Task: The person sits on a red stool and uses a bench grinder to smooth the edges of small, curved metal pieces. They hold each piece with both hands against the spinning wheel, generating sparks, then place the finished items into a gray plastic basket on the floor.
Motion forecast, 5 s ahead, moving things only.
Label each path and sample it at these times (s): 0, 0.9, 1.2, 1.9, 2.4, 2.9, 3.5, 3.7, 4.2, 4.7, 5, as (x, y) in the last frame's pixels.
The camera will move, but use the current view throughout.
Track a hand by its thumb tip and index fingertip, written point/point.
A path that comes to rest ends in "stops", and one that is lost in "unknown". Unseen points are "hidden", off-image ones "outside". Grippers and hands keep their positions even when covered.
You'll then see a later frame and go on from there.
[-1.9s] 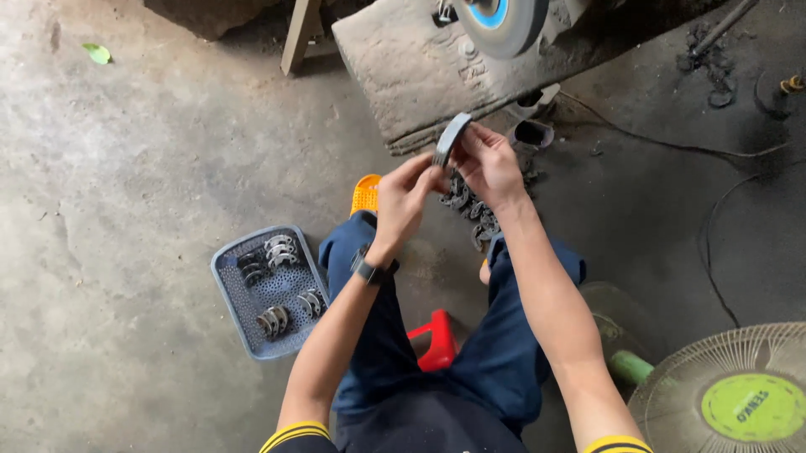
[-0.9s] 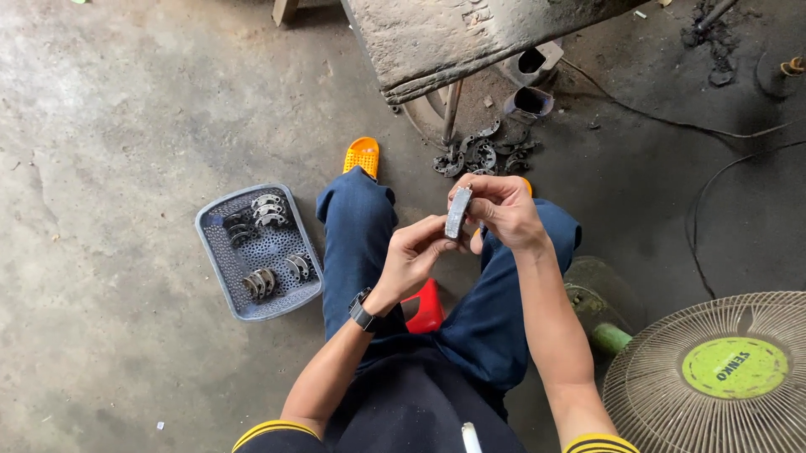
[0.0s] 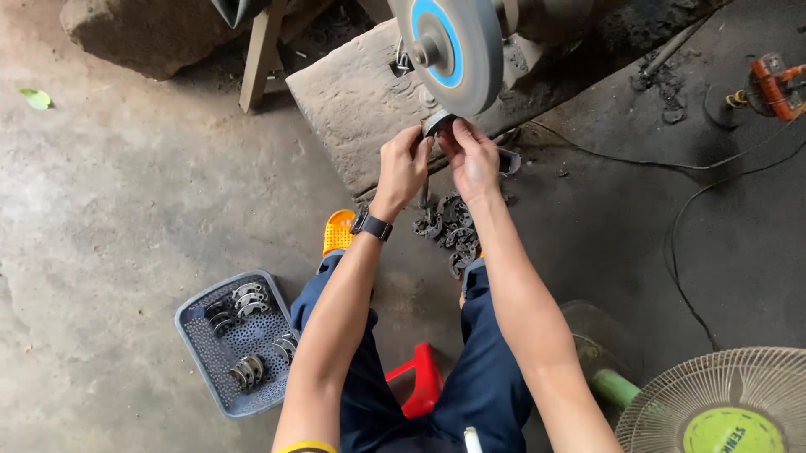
curved metal brake shoe: (438, 122) (429, 119) (425, 117) (392, 219) (184, 311) (229, 312) hidden hidden hidden hidden (234, 311)
left hand: (427, 139)/(427, 148) (417, 133)/(418, 128) (414, 131)/(413, 127) (387, 256)/(384, 231) (205, 333)/(192, 324) (227, 328)/(225, 317) (228, 313)/(213, 302) (262, 264)/(254, 249) (454, 276)/(452, 248) (472, 265)/(462, 243) (453, 271)/(448, 244)
right hand: (459, 121)/(456, 122) (449, 120)/(445, 119) (444, 118)/(441, 117) (391, 213)/(377, 209) (483, 248)/(476, 236) (482, 242)/(479, 236) (474, 235)/(472, 226) (480, 236)/(482, 224) (474, 220)/(473, 222) (437, 220)/(439, 227) (436, 218)/(437, 219)

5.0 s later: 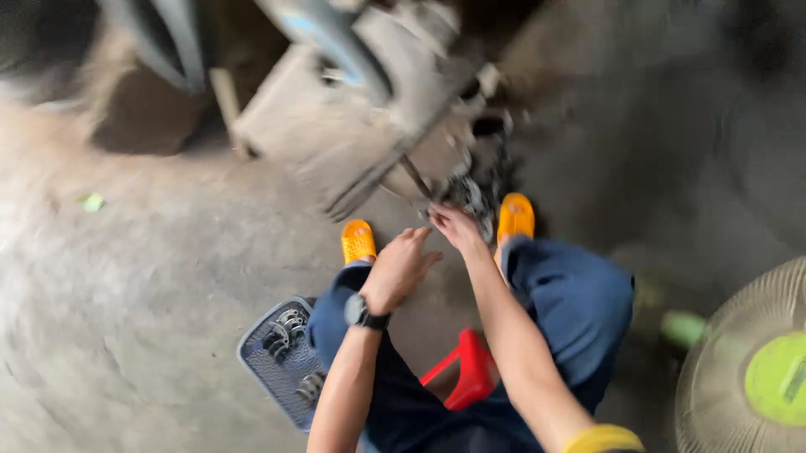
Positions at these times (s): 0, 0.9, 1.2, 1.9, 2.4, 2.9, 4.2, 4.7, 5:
curved metal brake shoe: (429, 214) (424, 137) (406, 122) (379, 119) (384, 118) stops
left hand: (439, 256)/(430, 231) (410, 147)/(414, 139) (393, 138)/(397, 135) (371, 130)/(372, 129) (378, 126)/(379, 126) (374, 141)/(376, 142) (382, 141)/(382, 143) (375, 136)/(374, 131) (380, 133)/(377, 131)
right hand: (433, 205)/(436, 206) (437, 118)/(441, 115) (424, 114)/(425, 111) (402, 112)/(404, 108) (407, 109)/(410, 106) (398, 116)/(399, 113) (404, 116)/(404, 116) stops

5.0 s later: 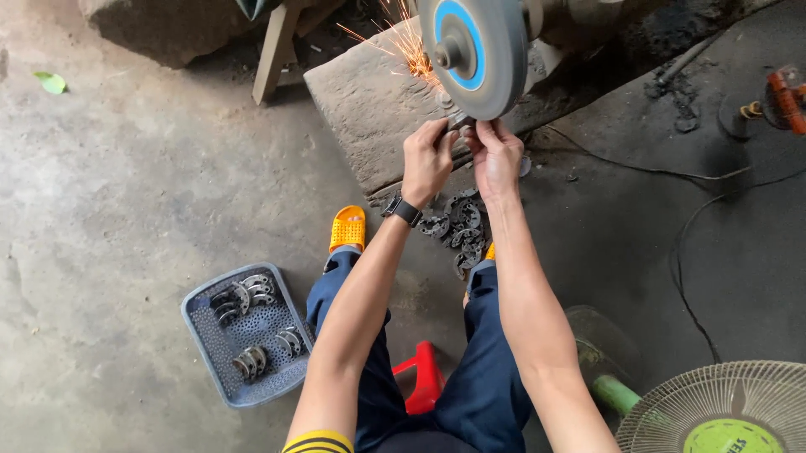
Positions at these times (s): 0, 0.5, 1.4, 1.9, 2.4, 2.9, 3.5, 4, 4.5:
left hand: (455, 130)/(453, 127) (459, 127)/(456, 119) (440, 143)/(440, 138) (443, 140)/(442, 137) (443, 137)/(441, 136) (429, 145)/(429, 141) (442, 135)/(439, 129) (443, 132)/(440, 125) (433, 143)/(431, 131)
right hand: (479, 119)/(475, 118) (483, 118)/(481, 116) (460, 120)/(456, 120) (465, 119)/(461, 119) (466, 122)/(461, 119) (457, 125)/(455, 126) (467, 118)/(463, 120) (468, 118)/(465, 120) (465, 125)/(461, 124)

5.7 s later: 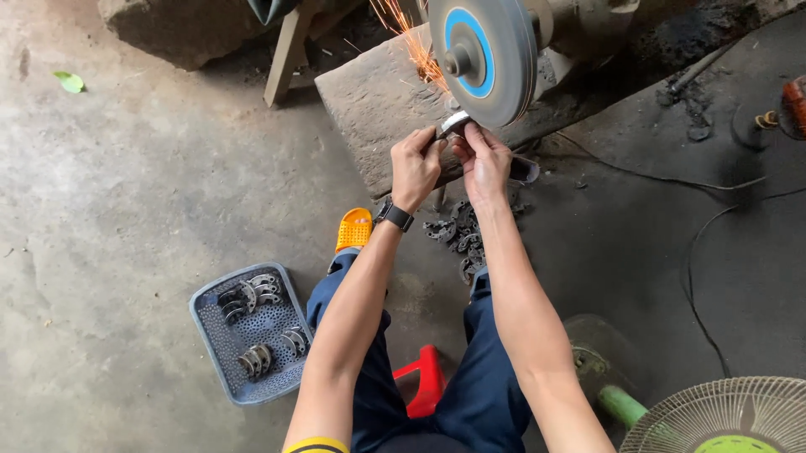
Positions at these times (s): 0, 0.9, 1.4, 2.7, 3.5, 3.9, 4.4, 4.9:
curved metal brake shoe: (455, 122) (467, 127) (460, 121) (462, 123) (466, 125) stops
left hand: (446, 138)/(443, 131) (455, 141)/(454, 136) (457, 129)/(453, 130) (452, 130)/(454, 134) (462, 131)/(461, 132) (470, 129)/(469, 130) (469, 128)/(467, 131) (454, 139)/(455, 136)
right hand: (470, 125)/(467, 125) (487, 130)/(486, 131) (483, 124)/(481, 125) (483, 124)/(481, 124) (488, 121)/(487, 122) (497, 123)/(496, 126) (496, 121)/(495, 124) (486, 129)/(486, 129)

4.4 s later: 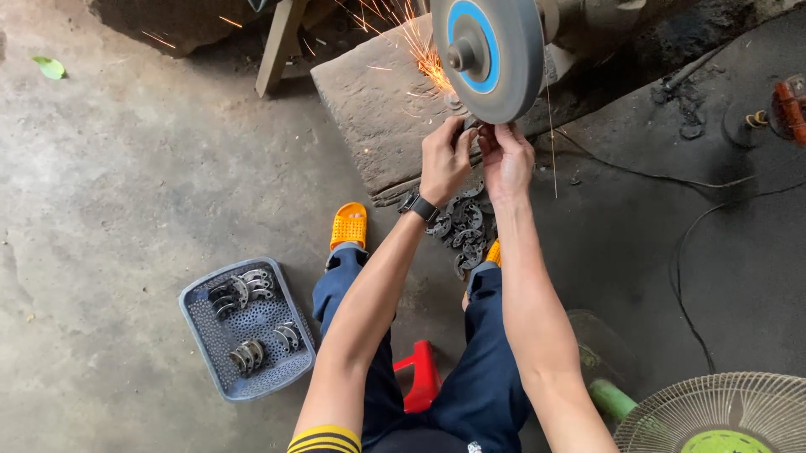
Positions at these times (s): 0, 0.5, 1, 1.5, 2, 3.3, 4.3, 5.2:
left hand: (471, 125)/(470, 128) (457, 135)/(457, 132) (461, 131)/(460, 131) (444, 136)/(443, 132) (482, 129)/(479, 125) (460, 131)/(460, 137) (449, 136)/(446, 133) (463, 131)/(462, 135)
right hand: (499, 118)/(498, 120) (489, 125)/(488, 126) (488, 121)/(486, 121) (473, 123)/(472, 123) (510, 118)/(508, 122) (488, 122)/(484, 122) (476, 125)/(473, 124) (491, 123)/(487, 123)

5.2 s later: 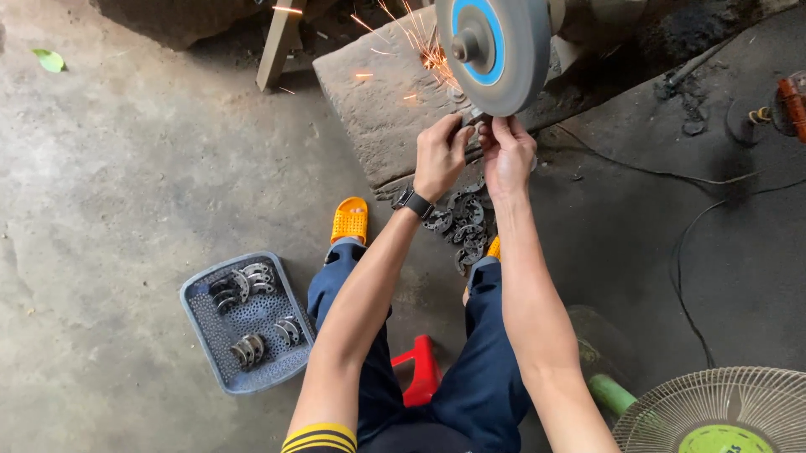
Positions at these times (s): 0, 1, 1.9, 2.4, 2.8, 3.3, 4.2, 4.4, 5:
curved metal brake shoe: (474, 117) (483, 120) (472, 115) (470, 118) (465, 113) (468, 113) (466, 114) stops
left hand: (469, 120)/(467, 125) (476, 130)/(471, 140) (472, 119)/(467, 120) (455, 133)/(450, 128) (459, 132)/(455, 144) (457, 136)/(457, 149) (452, 131)/(454, 138) (443, 130)/(444, 141) (449, 128)/(448, 136)
right hand: (496, 113)/(492, 114) (502, 114)/(499, 116) (496, 112)/(492, 116) (479, 119)/(477, 119) (481, 113)/(477, 118) (481, 113)/(477, 117) (483, 115)/(478, 114) (471, 113)/(466, 114) (478, 112)/(472, 113)

